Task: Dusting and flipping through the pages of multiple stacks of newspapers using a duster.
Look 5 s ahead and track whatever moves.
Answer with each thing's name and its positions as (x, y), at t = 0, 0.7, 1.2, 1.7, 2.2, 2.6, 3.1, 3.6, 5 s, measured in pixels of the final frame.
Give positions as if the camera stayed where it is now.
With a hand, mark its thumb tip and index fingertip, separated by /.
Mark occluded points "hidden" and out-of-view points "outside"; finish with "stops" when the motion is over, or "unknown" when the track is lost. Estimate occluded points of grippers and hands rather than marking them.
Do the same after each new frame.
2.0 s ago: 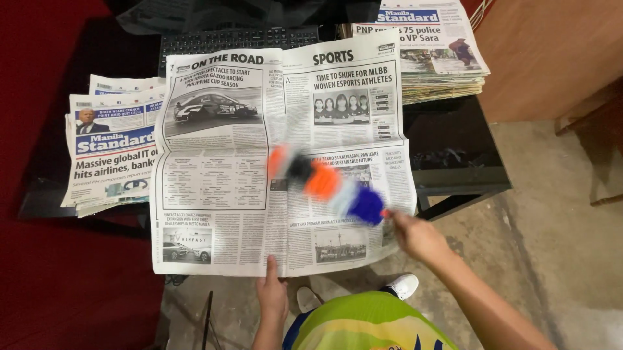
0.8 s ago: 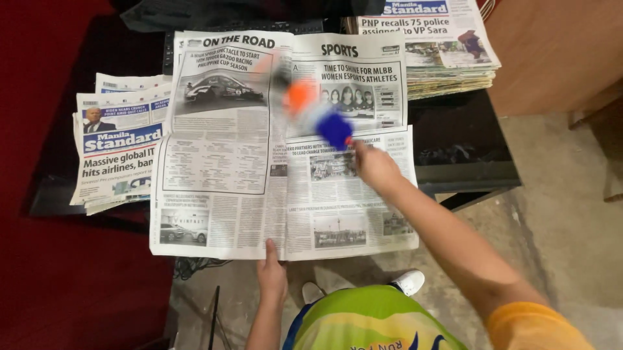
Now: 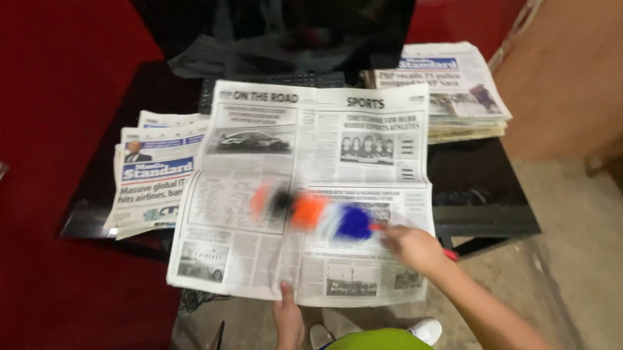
multicolored feather duster: (321, 214) (445, 200) (456, 199) (468, 164) (481, 163) (458, 159) (365, 181) (416, 162) (327, 157)
newspaper with 'LGUs told: crack whip' headline: (300, 192) (307, 186) (307, 183) (310, 184) (309, 191) (295, 194) (291, 203) (286, 201) (309, 197)
left hand: (283, 283)/(293, 281) (342, 310)/(339, 300) (351, 308)/(345, 297) (385, 293)/(368, 300) (345, 258)/(347, 246) (249, 263)/(241, 253) (179, 273)/(187, 267) (203, 275)/(198, 279) (268, 296)/(275, 287)
right hand: (387, 238)/(384, 229) (427, 269)/(430, 263) (424, 271)/(426, 271) (429, 258)/(431, 253) (437, 239)/(426, 246) (431, 223)/(419, 239) (394, 241)/(408, 247) (411, 244)/(429, 249) (368, 207)/(373, 199)

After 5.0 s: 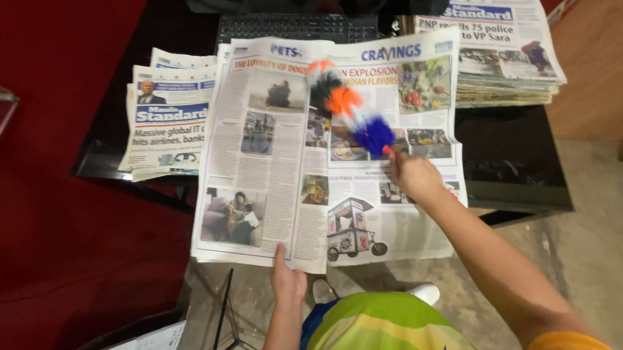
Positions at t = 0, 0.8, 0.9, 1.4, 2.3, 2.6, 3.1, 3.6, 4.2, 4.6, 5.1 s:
multicolored feather duster: (351, 111) (337, 92) (287, 143) (378, 164) (515, 120) (512, 99) (511, 89) (508, 81) (536, 190) (538, 164) (491, 144)
newspaper with 'LGUs told: crack whip' headline: (327, 154) (332, 151) (332, 153) (334, 152) (330, 153) (326, 150) (324, 150) (319, 147) (332, 157) (332, 158) (330, 170)
left hand: (280, 248)/(287, 240) (280, 245)/(285, 237) (279, 245)/(285, 236) (279, 237)/(286, 229) (433, 273)/(433, 267) (433, 263)/(428, 247) (457, 255)/(452, 231) (399, 209)/(406, 193) (218, 231)/(219, 226) (207, 248)/(212, 245) (174, 225)/(159, 227)
right hand: (390, 168)/(396, 161) (362, 148)/(374, 156) (353, 173)/(363, 178) (436, 215)/(440, 214) (454, 215)/(453, 219) (442, 198)/(443, 202) (456, 175)/(448, 202) (449, 162)/(445, 161) (455, 226)/(461, 222) (464, 220)/(458, 233) (480, 208)/(478, 218)

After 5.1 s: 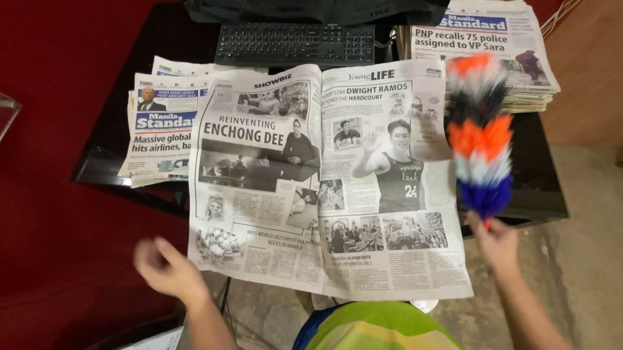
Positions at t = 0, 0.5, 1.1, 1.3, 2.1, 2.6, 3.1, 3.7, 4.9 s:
multicolored feather duster: (482, 154) (448, 61) (393, 67) (336, 151) (386, 131) (366, 200) (483, 167) (448, 157) (416, 109)
newspaper with 'LGUs told: crack whip' headline: (321, 181) (319, 176) (334, 172) (331, 166) (338, 176) (329, 174) (371, 168) (341, 197) (282, 179)
left hand: (163, 238)/(149, 240) (211, 140)/(200, 144) (206, 161)/(204, 166) (206, 164)/(204, 168) (221, 165)/(220, 169) (227, 116)/(232, 119) (376, 115)/(375, 124) (288, 197)/(277, 205) (194, 208)/(162, 170)
right hand: (473, 218)/(471, 228) (444, 138)/(450, 144) (426, 145)/(427, 160) (400, 174)/(404, 169) (413, 197)/(416, 203) (435, 251)/(432, 250) (510, 246)/(496, 249) (455, 227)/(466, 237) (366, 213)/(369, 209)

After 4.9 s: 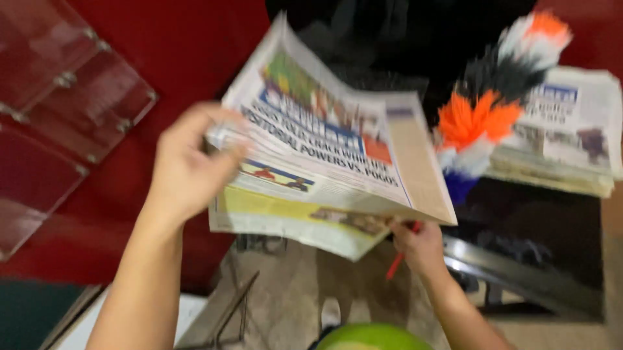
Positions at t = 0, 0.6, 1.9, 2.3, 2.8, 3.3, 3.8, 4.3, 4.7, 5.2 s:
multicolored feather duster: (473, 138) (510, 144) outside outside (592, 244) (408, 203) (462, 194) (442, 194) (440, 193) (411, 208)
newspaper with 'LGUs told: crack whip' headline: (326, 165) (231, 8) (264, 110) stops
newspaper with 'PNP recalls 75 police' headline: (555, 122) (555, 122) (555, 122) (561, 89) (460, 159) (439, 181) (439, 180) (433, 176) (432, 175) (427, 173)
left hand: (253, 155)/(241, 119) outside (473, 129)/(477, 118) (483, 117)/(484, 119) (402, 212)/(412, 205) (372, 211)/(364, 195) (376, 211)/(366, 189) (387, 209)/(364, 181) (365, 207)/(347, 179) (361, 202)/(355, 206)
right hand: (396, 225)/(400, 223) (429, 214)/(430, 214) (571, 328)/(566, 330) (567, 339)/(563, 342) (518, 304)/(515, 305) (453, 276)/(449, 245) (471, 281)/(470, 266) (456, 274)/(453, 253) (457, 272)/(456, 253) (450, 284)/(448, 271)

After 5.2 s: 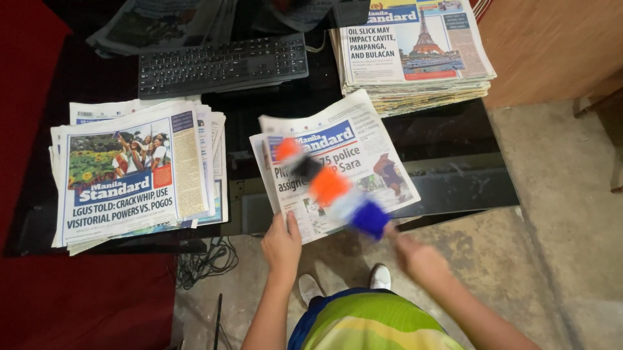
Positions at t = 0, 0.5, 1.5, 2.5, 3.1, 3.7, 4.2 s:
multicolored feather duster: (339, 194) (412, 149) (335, 180) (334, 140) (379, 218) (350, 205) (449, 152)
newspaper with 'PNP recalls 75 police' headline: (337, 165) (328, 171) (308, 170) (313, 164) (297, 162) (294, 139) (280, 137)
left hand: (291, 214)/(287, 219) (280, 220)/(275, 218) (251, 185)/(250, 186) (268, 194)/(258, 189) (244, 200)/(243, 194) (220, 159)/(204, 152) (293, 164)/(267, 156)
right hand: (397, 248)/(392, 238) (440, 228)/(436, 212) (387, 248)/(383, 245) (367, 210)/(363, 207) (447, 271)/(438, 261) (415, 263)/(406, 251) (421, 230)/(429, 248)

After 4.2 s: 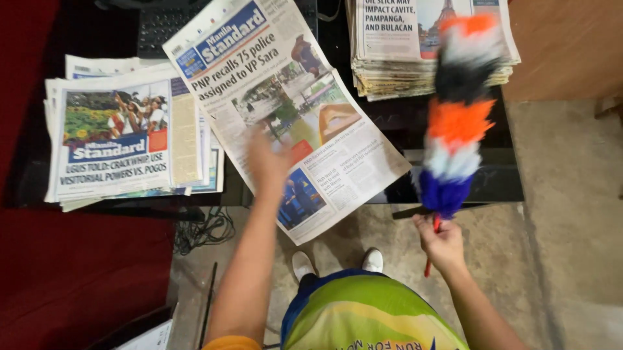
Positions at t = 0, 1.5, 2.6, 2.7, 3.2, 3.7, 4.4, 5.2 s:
multicolored feather duster: (456, 141) (473, 148) (283, 147) (301, 102) (233, 172) (259, 99) (331, 148) (366, 133)
newspaper with 'PNP recalls 75 police' headline: (284, 112) (274, 117) (231, 158) (228, 161) (225, 162) (228, 156) (231, 158) (214, 160)
left hand: (295, 140)/(269, 130) (366, 182)/(359, 175) (129, 299)/(135, 294) (131, 302)/(137, 297) (122, 307)/(125, 310) (129, 304)/(133, 301) (121, 301)/(124, 295) (354, 238)/(347, 230)
right hand: (418, 219)/(424, 237) (419, 229)/(434, 247) (352, 184)/(343, 172) (348, 165)/(342, 151) (307, 163)/(299, 156) (312, 150)/(312, 136) (392, 204)/(385, 192) (370, 221)/(373, 208)

